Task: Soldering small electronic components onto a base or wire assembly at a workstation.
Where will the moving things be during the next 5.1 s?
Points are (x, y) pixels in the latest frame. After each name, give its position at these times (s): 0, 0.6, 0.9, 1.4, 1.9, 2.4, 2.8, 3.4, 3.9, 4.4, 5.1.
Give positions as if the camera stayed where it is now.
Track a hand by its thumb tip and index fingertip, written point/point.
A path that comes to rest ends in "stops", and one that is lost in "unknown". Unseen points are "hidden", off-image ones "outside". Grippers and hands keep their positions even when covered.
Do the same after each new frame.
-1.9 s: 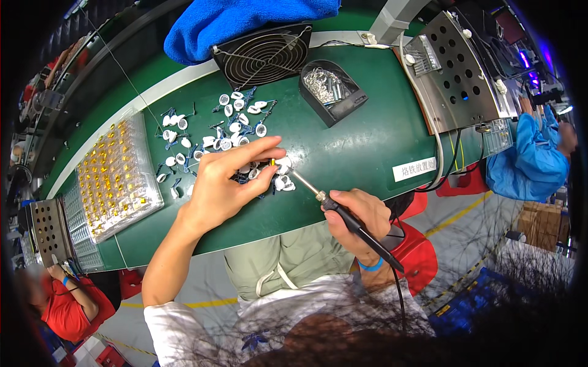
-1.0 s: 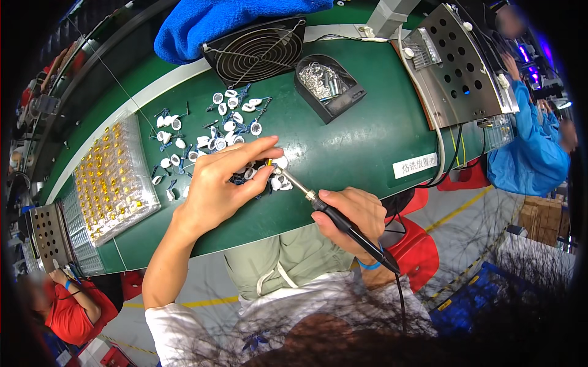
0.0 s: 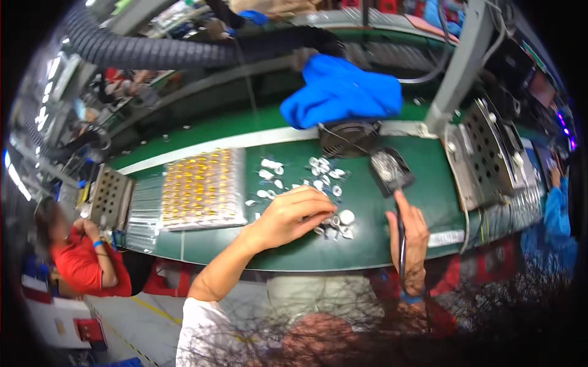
black-handled soldering iron: (401, 220) (392, 233) (391, 231) (386, 237) (368, 240) (371, 231) (378, 235) (382, 235) (382, 234) (381, 236) (387, 234)
white shell with gold component attached: (334, 217) (236, 139) (250, 124) (250, 124) (250, 124) (250, 124) (250, 124) (250, 124) (250, 124) hidden hidden
white shell with blue circuit board: hidden hidden (262, 163) (294, 199) (345, 214) stops
white shell with blue circuit board: hidden hidden hidden hidden hidden (197, 124) (207, 122) (232, 138) (253, 164) stops
left hand: (325, 216)/(332, 207) (246, 142)/(251, 132) (260, 157)/(266, 150) (278, 204)/(287, 195) (336, 211)/(344, 196) (264, 170)/(266, 161) (202, 125)/(208, 115) (231, 134)/(234, 125) (208, 160)/(211, 152) (210, 167)/(215, 157) (318, 200)/(321, 193)
right hand: (392, 215)/(399, 192) (377, 228)/(380, 213) (376, 230)/(380, 215) (371, 230)/(375, 216) (356, 232)/(357, 224) (355, 234)/(358, 222) (358, 238)/(363, 225) (358, 238)/(366, 225) (360, 234)/(367, 222) (358, 234)/(363, 222) (353, 232)/(374, 215)

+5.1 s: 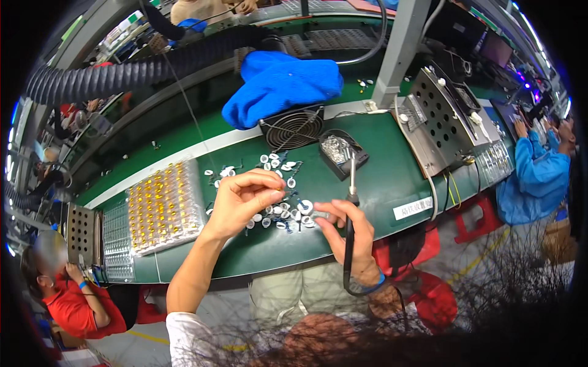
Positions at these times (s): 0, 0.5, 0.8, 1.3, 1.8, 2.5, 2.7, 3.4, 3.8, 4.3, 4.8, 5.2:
black-handled soldering iron: (351, 216) (347, 213) (360, 241) (345, 250) (345, 250) (345, 251) (345, 251) (352, 248) (347, 249) (346, 249) (346, 250) (362, 203)
small gold component with wires: (284, 190) (300, 210) (303, 204) (306, 209) stops
left hand: (275, 196)/(277, 188) (294, 213)/(296, 205) (299, 207)/(301, 200) (297, 208)/(301, 202) (298, 209)/(302, 203) (297, 209)/(301, 203) (297, 209)/(301, 203) (300, 209)/(304, 201) (299, 210)/(304, 197) (298, 210)/(305, 197) (299, 211)/(305, 198) (294, 211)/(300, 202)
right hand: (318, 221)/(333, 200) (316, 220)/(329, 196) (346, 249)/(352, 217) (328, 249)/(342, 233) (329, 249)/(339, 233) (328, 250)/(339, 233) (328, 249)/(338, 233) (334, 247)/(347, 233) (329, 251)/(341, 233) (329, 250)/(341, 232) (328, 252)/(342, 234) (348, 209)/(359, 184)

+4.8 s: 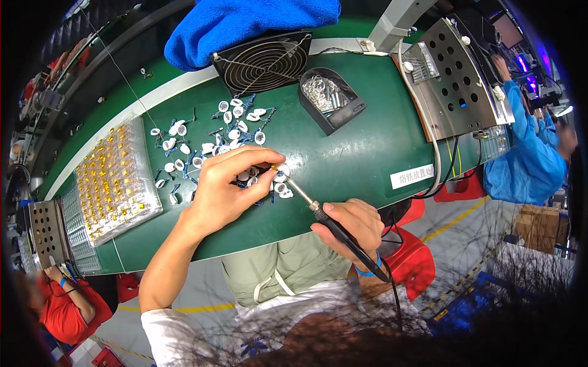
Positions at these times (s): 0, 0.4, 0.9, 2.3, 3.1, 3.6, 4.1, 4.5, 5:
black-handled soldering iron: (332, 226) (354, 167) (346, 177) (333, 193) (308, 190) (325, 188) (325, 189) (337, 201) (343, 223)
white shell with blue circuit board: (282, 172) (281, 169) (150, 75) hidden hidden hidden hidden hidden hidden
small gold component with wires: (274, 168) (276, 169) (163, 67) hidden hidden hidden hidden hidden hidden
small gold component with wires: hidden hidden hidden hidden hidden hidden (110, 139) (241, 144) (277, 162)
left hand: (270, 174)/(278, 158) (264, 176)/(272, 165) (118, 74)/(122, 68) (261, 174)/(268, 157) (135, 172)/(136, 157) (112, 143)/(112, 132) (110, 156)/(111, 142) (234, 156)/(230, 146) (270, 166)/(274, 155)
right hand: (309, 227)/(327, 206) (334, 173)/(352, 143) (321, 182)/(328, 158) (311, 188)/(313, 170) (295, 192)/(289, 177) (297, 189)/(294, 168) (297, 191)/(303, 172) (312, 206)/(325, 182) (322, 220)/(339, 199)

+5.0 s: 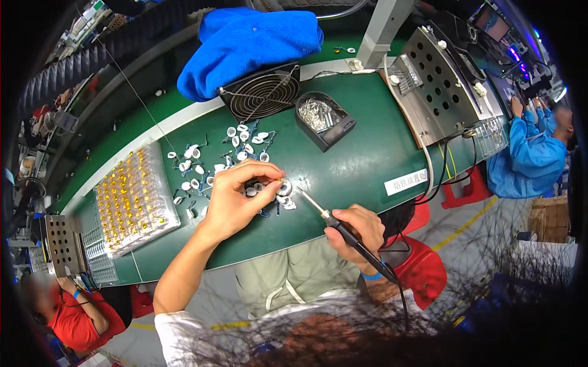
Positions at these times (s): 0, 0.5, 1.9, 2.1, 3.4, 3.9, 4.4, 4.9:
black-handled soldering iron: (342, 231) (332, 235) (329, 237) (330, 237) (333, 235) (332, 236) (331, 237) (350, 212)
right hand: (322, 229)/(336, 210) (309, 234)/(324, 214) (310, 237)/(321, 216) (312, 237)/(321, 217) (313, 237)/(326, 215) (312, 238)/(324, 215) (311, 238)/(323, 216) (323, 210)/(337, 186)

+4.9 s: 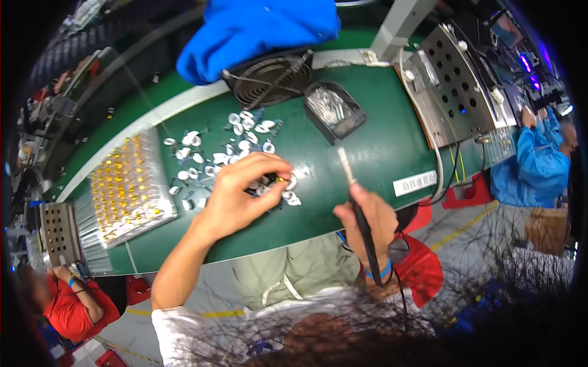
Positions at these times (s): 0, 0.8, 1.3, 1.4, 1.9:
black-handled soldering iron: (358, 213) (347, 197) (354, 196) (359, 202) (340, 204)
white shell with blue circuit board: (288, 182) (168, 82) stops
small gold component with wires: (279, 179) (173, 86) stops
white shell with blue circuit board: hidden hidden (210, 125) (179, 105) hidden
left hand: (280, 185)/(287, 170) (179, 124)/(183, 113) (197, 119)/(195, 117) (168, 110)/(167, 108) (279, 191)/(276, 186)
right hand: (330, 208)/(347, 185) (328, 195)/(331, 176) (335, 199)/(341, 178) (338, 199)/(345, 179) (321, 199)/(316, 192)

